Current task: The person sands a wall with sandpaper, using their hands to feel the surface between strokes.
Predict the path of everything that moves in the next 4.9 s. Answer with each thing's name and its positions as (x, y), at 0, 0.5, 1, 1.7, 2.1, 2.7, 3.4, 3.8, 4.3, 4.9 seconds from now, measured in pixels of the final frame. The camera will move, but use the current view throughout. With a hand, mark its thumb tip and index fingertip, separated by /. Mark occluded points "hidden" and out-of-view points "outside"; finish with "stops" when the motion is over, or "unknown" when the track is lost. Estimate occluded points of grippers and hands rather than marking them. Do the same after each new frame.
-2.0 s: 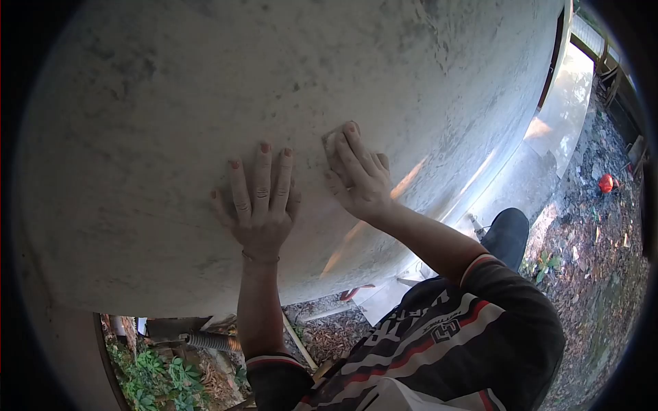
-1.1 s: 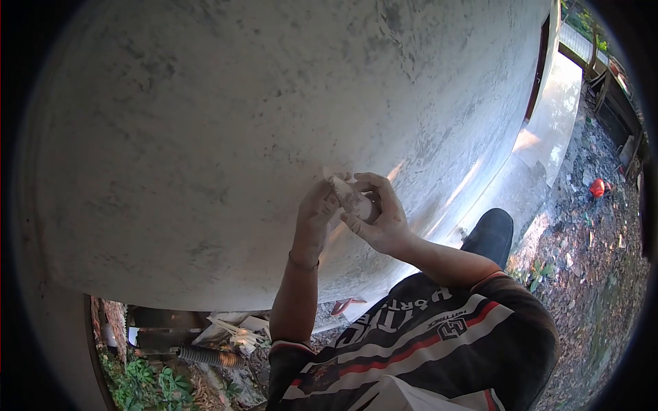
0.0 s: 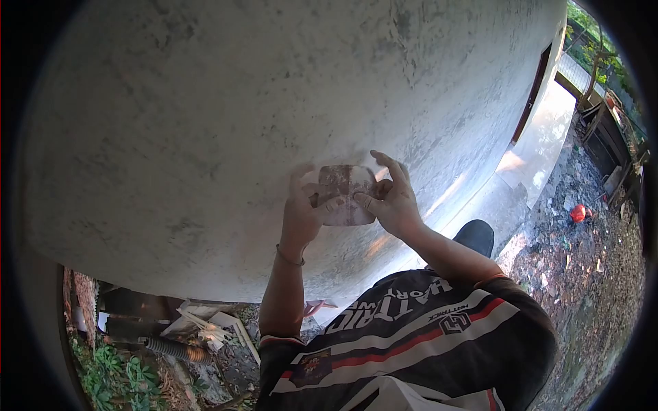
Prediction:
folded reddish-brown sandpaper: (345, 195) (343, 205) (346, 205) (329, 171) (314, 163) (307, 155) (268, 168) (268, 183) (243, 181) (233, 168)
left hand: (338, 197)/(318, 169) (332, 210)/(328, 190) (331, 215)/(323, 204) (320, 185)/(315, 177) (245, 169)/(226, 153) (249, 164)/(225, 150) (249, 196)/(222, 160) (258, 215)/(219, 166) (225, 262)/(215, 213) (214, 258)/(221, 213)
right hand: (358, 199)/(372, 156) (357, 215)/(358, 195) (367, 212)/(364, 213) (325, 191)/(335, 159) (308, 172)/(316, 146) (305, 173)/(308, 147) (279, 191)/(268, 169) (281, 198)/(267, 178) (260, 199)/(237, 177) (251, 193)/(229, 171)

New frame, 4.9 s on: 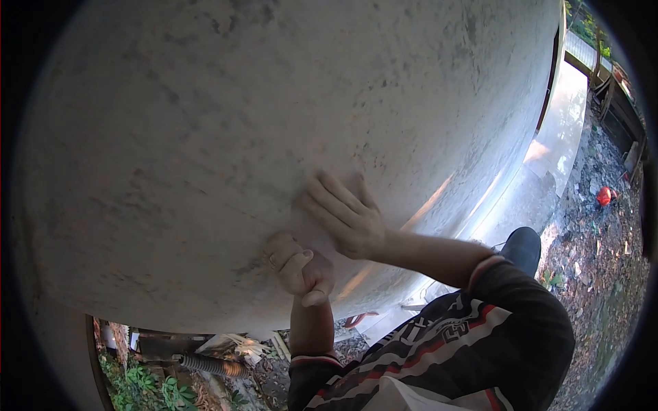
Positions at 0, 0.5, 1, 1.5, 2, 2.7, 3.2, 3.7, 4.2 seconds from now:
folded reddish-brown sandpaper: (311, 195) (335, 219) (306, 190) (261, 54) (290, 131) (264, 78) (174, 56) (147, 46) (128, 35)
left hand: (309, 308)/(308, 252) (309, 310)/(311, 251) (311, 304)/(313, 248) (319, 289)/(313, 245) (323, 287)/(316, 245) (332, 291)/(318, 246) (326, 295)/(314, 247) (323, 279)/(313, 242) (336, 283)/(315, 240)
right hand: (333, 223)/(308, 200) (347, 233)/(325, 215) (334, 204)/(307, 185) (300, 111)/(262, 68) (326, 158)/(294, 127) (270, 96)/(229, 63) (244, 99)/(192, 72) (277, 117)/(212, 97) (221, 80)/(164, 62)

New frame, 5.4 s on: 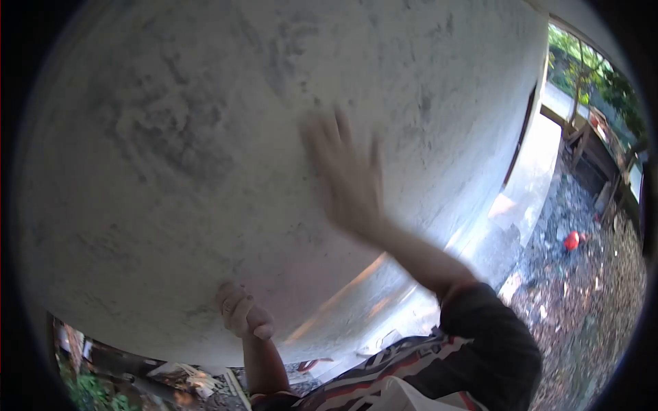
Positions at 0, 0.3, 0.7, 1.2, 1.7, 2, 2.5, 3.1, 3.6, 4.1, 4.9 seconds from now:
folded reddish-brown sandpaper: (319, 132) (297, 21) (329, 141) (337, 169) (397, 289) (372, 298) (373, 307) (416, 287) (432, 281) (420, 290) (358, 313)
left hand: (261, 335)/(250, 296) (261, 334)/(246, 294) (266, 336)/(251, 299) (264, 329)/(246, 292) (365, 299)/(363, 293) (367, 303)/(364, 296) (368, 314)/(366, 312) (410, 294)/(407, 294) (427, 293)/(427, 290) (424, 306)/(418, 295) (348, 324)/(350, 312)
right hand: (343, 183)/(329, 154) (310, 82)/(299, 35) (324, 92)/(310, 44) (349, 202)/(325, 167) (405, 281)/(394, 285) (381, 296)/(375, 303) (379, 309)/(377, 314) (422, 289)/(420, 291) (443, 270)/(432, 276) (427, 273)/(415, 280) (363, 300)/(360, 307)

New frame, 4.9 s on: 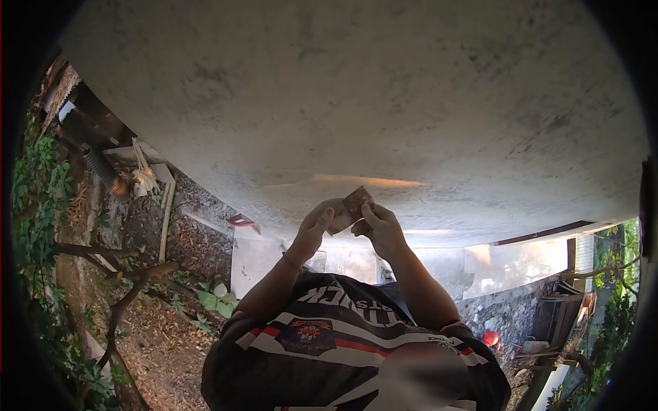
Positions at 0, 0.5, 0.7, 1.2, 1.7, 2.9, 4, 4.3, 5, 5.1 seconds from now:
folded reddish-brown sandpaper: (350, 210) (290, 178) (284, 158) (282, 146) (249, 139) (221, 134) (189, 128) (203, 129) (200, 140) (191, 138)
left hand: (334, 212)/(342, 203) (305, 190)/(281, 165) (311, 167)/(276, 155) (305, 145)/(273, 143) (274, 139)/(251, 134) (244, 135)/(226, 130) (209, 130)/(197, 124) (219, 125)/(198, 121) (217, 142)/(196, 133) (207, 143)/(187, 136)
right hand: (364, 203)/(354, 206) (316, 170)/(320, 161) (268, 113)/(263, 102) (239, 86)/(227, 63) (259, 94)/(245, 87) (256, 114)/(251, 98) (232, 108)/(226, 101) (225, 111)/(219, 103) stops

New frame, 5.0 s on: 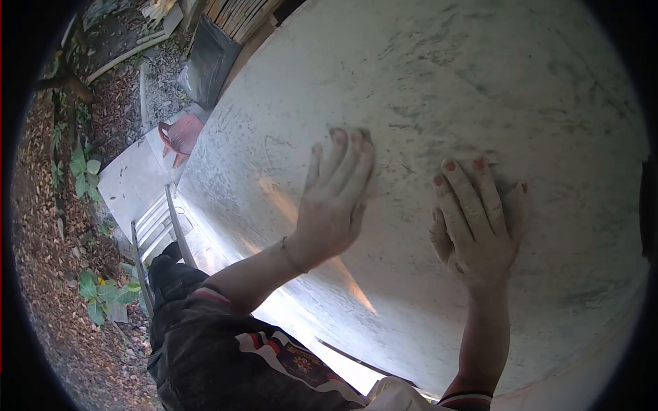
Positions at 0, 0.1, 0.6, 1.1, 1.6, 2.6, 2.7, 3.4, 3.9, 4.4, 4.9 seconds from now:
folded reddish-brown sandpaper: (352, 142) (339, 114) (271, 49) (267, 69) (254, 92) (296, 47) (400, 37) (327, 46) (344, 53) (392, 130) (386, 171)
left hand: (364, 177)/(359, 130) (345, 149)/(339, 106) (286, 68)/(267, 34) (283, 85)/(266, 55) (265, 101)/(251, 80) (321, 61)/(299, 24) (400, 86)/(387, 29) (352, 74)/(325, 29) (374, 95)/(340, 41) (405, 170)/(394, 118) (387, 210)/(393, 168)
right hand: (442, 206)/(438, 188) (442, 207)/(437, 186) (442, 201)/(437, 181) (444, 206)/(439, 188) (445, 203)/(439, 180) (444, 205)/(441, 185) (444, 206)/(442, 187) (445, 214)/(441, 196) (430, 234)/(429, 217) (536, 220)/(539, 195) (532, 225)/(532, 210)

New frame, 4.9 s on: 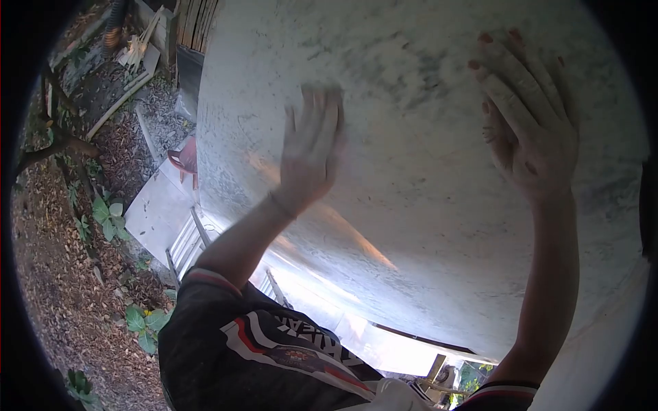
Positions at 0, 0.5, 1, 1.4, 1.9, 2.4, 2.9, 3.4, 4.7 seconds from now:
folded reddish-brown sandpaper: (327, 101) (315, 119) (321, 61) (349, 93) (366, 123) (362, 109) (360, 105) (367, 149) (388, 149)
left hand: (342, 137)/(333, 96) (318, 150)/(321, 120) (330, 99)/(326, 63) (370, 131)/(354, 93) (390, 164)/(367, 121) (382, 146)/(357, 107) (387, 146)/(363, 105) (389, 175)/(370, 136) (401, 189)/(393, 147)
right hand: (492, 91)/(479, 71) (486, 89)/(477, 71) (484, 87)/(474, 67) (488, 95)/(482, 68) (483, 96)/(479, 83) (481, 96)/(476, 85) (473, 112)/(469, 98) (470, 118)/(463, 104) (521, 191)/(518, 175)

